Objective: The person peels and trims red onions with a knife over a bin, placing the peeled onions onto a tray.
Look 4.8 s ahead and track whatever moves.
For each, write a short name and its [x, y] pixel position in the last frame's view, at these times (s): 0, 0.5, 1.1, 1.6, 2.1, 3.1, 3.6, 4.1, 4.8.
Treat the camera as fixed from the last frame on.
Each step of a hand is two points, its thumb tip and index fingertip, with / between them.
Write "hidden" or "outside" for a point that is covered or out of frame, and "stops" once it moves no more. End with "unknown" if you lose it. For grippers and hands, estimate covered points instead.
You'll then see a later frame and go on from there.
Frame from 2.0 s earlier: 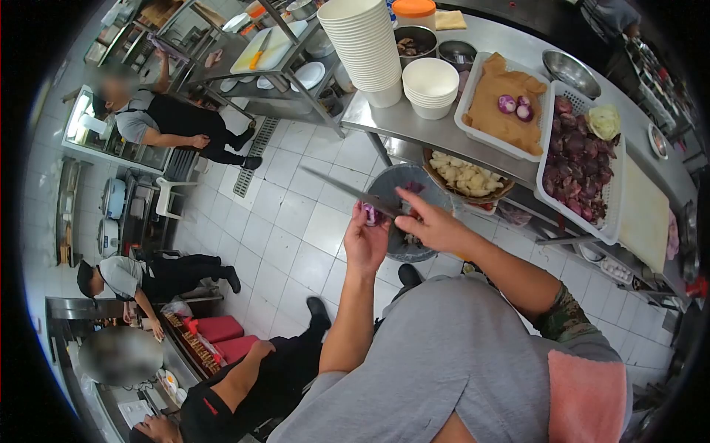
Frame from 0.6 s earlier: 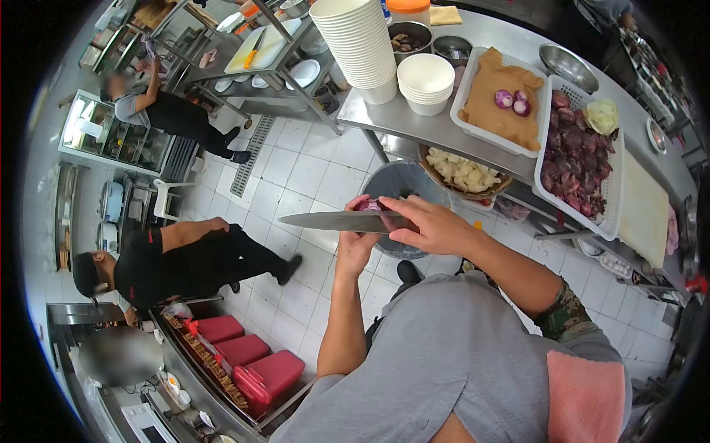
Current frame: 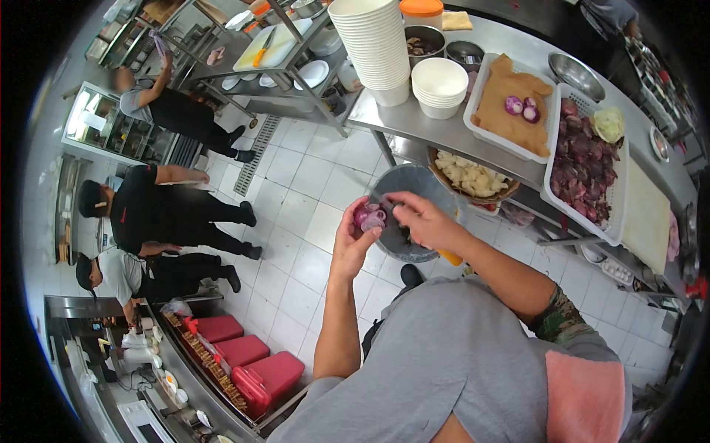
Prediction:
knife with orange handle: [393, 208] [400, 205] [516, 230] [529, 235] [526, 234] [446, 251] [425, 241] [402, 226] [426, 211]
red onion: [369, 218] [352, 226] [495, 117] [513, 129] stops
red onion: hidden hidden hidden hidden [597, 150] [409, 218] [411, 223] stops
left hand: [381, 230]/[368, 197] [356, 236]/[347, 213] [518, 115]/[500, 105] [577, 176]/[579, 161] [593, 158]/[601, 134] [384, 208]/[410, 204] [387, 214]/[408, 210] [379, 222]/[396, 212] [387, 206]/[412, 211]
right hand: [395, 211]/[387, 202] [395, 204]/[401, 208] [526, 249]/[526, 249] [543, 260]/[540, 255] [538, 257]/[533, 249] [466, 272]/[466, 250] [440, 259]/[442, 228] [415, 243]/[418, 215] [432, 210]/[425, 220]

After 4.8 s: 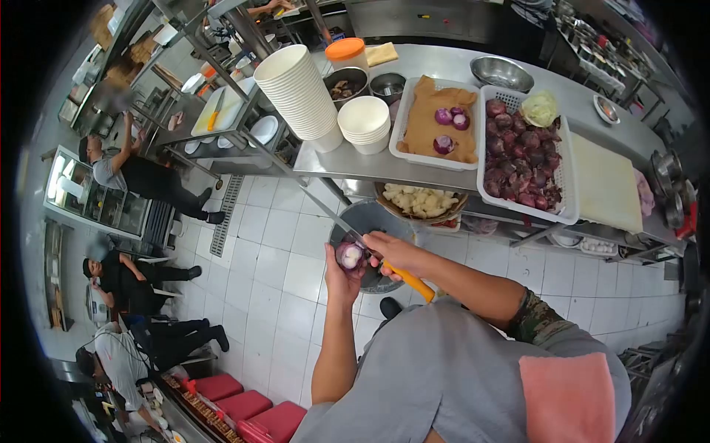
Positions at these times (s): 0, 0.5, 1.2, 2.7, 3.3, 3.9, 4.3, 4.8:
knife with orange handle: [362, 241] [374, 232] [368, 267] [358, 240] [365, 242] [346, 256] [359, 247] [359, 230]
red onion: [351, 257] [344, 261] [335, 250] [345, 251] [333, 257] [346, 252] [340, 257] [324, 260]
left hand: [329, 244]/[353, 244] [325, 245]/[344, 251] [311, 245]/[338, 240] [334, 245]/[342, 240] [321, 251]/[333, 244] [330, 244]/[346, 242] [324, 243]/[340, 246] [322, 256]/[323, 243]
right hand: [365, 239]/[364, 249] [377, 223]/[375, 236] [379, 280]/[379, 252] [359, 230]/[360, 240] [361, 240]/[366, 233] [358, 263]/[351, 245] [358, 241]/[352, 239] [351, 222]/[350, 221]

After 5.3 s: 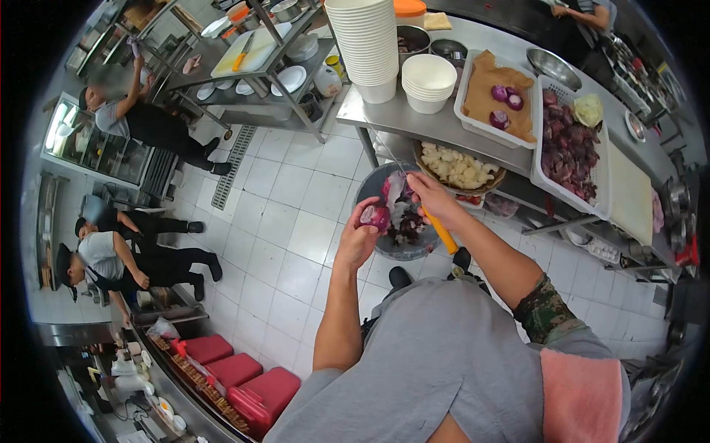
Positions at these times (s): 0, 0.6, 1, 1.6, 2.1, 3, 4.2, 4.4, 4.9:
knife with orange handle: [414, 188] [406, 212] [418, 200] [416, 195] [412, 204] [412, 195] [484, 213] [488, 218] [502, 205]
red onion: [375, 219] [381, 207] [382, 211] [381, 210] [379, 208] [355, 228] [486, 84] stops
red onion: hidden hidden hidden hidden hidden hidden [559, 170] [561, 166] [534, 131]
left hand: [376, 228]/[377, 198] [402, 212]/[390, 187] [404, 210]/[394, 186] [391, 204]/[385, 189] [399, 202]/[385, 188] [346, 219]/[367, 209] [561, 157]/[558, 146] [556, 169]/[553, 164] [531, 120]/[528, 117]
right hand: [410, 177]/[407, 178] [426, 223]/[412, 193] [426, 201]/[411, 195] [418, 192]/[406, 187] [414, 202]/[403, 194] [408, 191]/[415, 185] [494, 222]/[487, 227] [493, 224]/[486, 227] [509, 209]/[499, 214]

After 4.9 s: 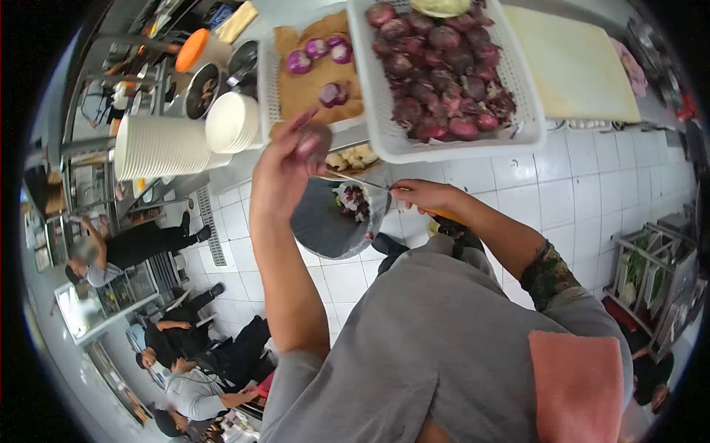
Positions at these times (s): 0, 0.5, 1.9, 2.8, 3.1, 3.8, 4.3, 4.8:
knife with orange handle: [386, 189] [358, 212] [283, 266] [267, 255] [286, 252] [272, 282] [266, 286] [275, 271]
red onion: [312, 141] [279, 254] [267, 256] [277, 269] [271, 270] [268, 271] [263, 274] [278, 276]
left hand: [289, 140]/[310, 111] [259, 251]/[279, 245] [248, 261]/[268, 246] [258, 263]/[274, 264] [252, 269]/[268, 262] [249, 276]/[267, 262] [246, 281]/[261, 265] [255, 274]/[274, 263]
right hand: [391, 194]/[393, 196] [361, 221]/[370, 208] [297, 274]/[288, 251] [261, 255]/[273, 255] [282, 262]/[298, 238] [284, 290]/[274, 266] [277, 294]/[266, 269] [266, 273]/[276, 265]

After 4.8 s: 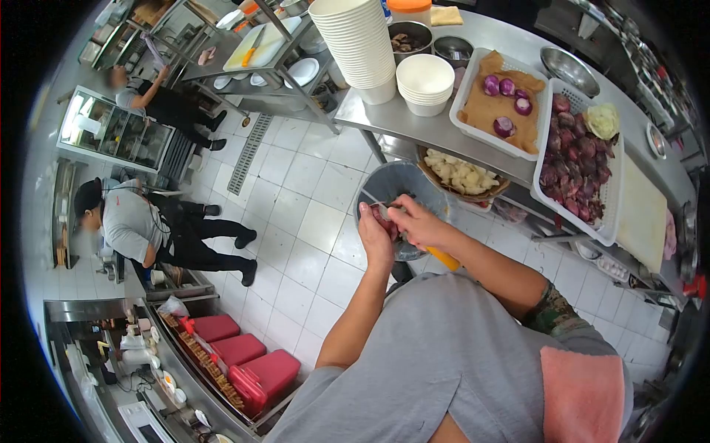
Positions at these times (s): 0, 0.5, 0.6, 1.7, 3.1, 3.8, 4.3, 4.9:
knife with orange handle: [395, 215] [401, 197] [409, 196] [400, 211] [398, 216] [417, 194] [436, 197] [598, 213]
red onion: [384, 223] [381, 207] [376, 207] [383, 214] [382, 217] [365, 214] [386, 199] [502, 108]
left hand: [362, 206]/[387, 209] [363, 196]/[380, 198] [360, 196]/[377, 197] [370, 200]/[384, 204] [388, 217]/[385, 198] [351, 209]/[373, 199] [380, 187]/[392, 187] [562, 131]/[557, 109]
right hand: [391, 210]/[394, 211] [404, 191]/[402, 202] [409, 190]/[407, 197] [403, 211]/[394, 206] [403, 218]/[396, 205] [415, 191]/[411, 189] [443, 210]/[440, 196] [599, 242]/[590, 226]

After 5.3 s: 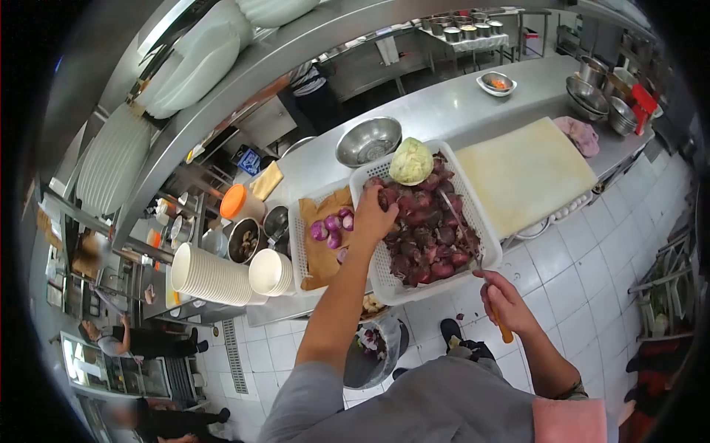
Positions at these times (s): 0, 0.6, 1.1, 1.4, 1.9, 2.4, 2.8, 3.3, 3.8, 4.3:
knife with orange handle: [475, 260] [331, 376] [325, 381] [323, 384] [396, 387] outside outside outside [378, 441] outside
red onion: [386, 197] [296, 361] [296, 378] [299, 373] [310, 369] [319, 379] [376, 379] [381, 364] [380, 379] hidden
gray waste bin: [364, 347] [364, 347] [364, 347] [364, 347] [360, 346] [366, 348] [421, 348] [440, 337] [433, 349] [433, 349]
left hand: [389, 209]/[382, 192] [280, 361]/[294, 351] [279, 375]/[297, 366] [282, 379]/[298, 369] [302, 358]/[299, 354] [324, 368]/[317, 355] [373, 376]/[373, 370] [389, 351]/[381, 341] [381, 379]/[381, 375] [378, 400]/[378, 387]
right hand: [487, 289]/[475, 276] [349, 384]/[337, 361] [338, 388]/[331, 371] [335, 390]/[328, 374] [390, 390]/[399, 384] outside outside outside outside/[383, 442] outside

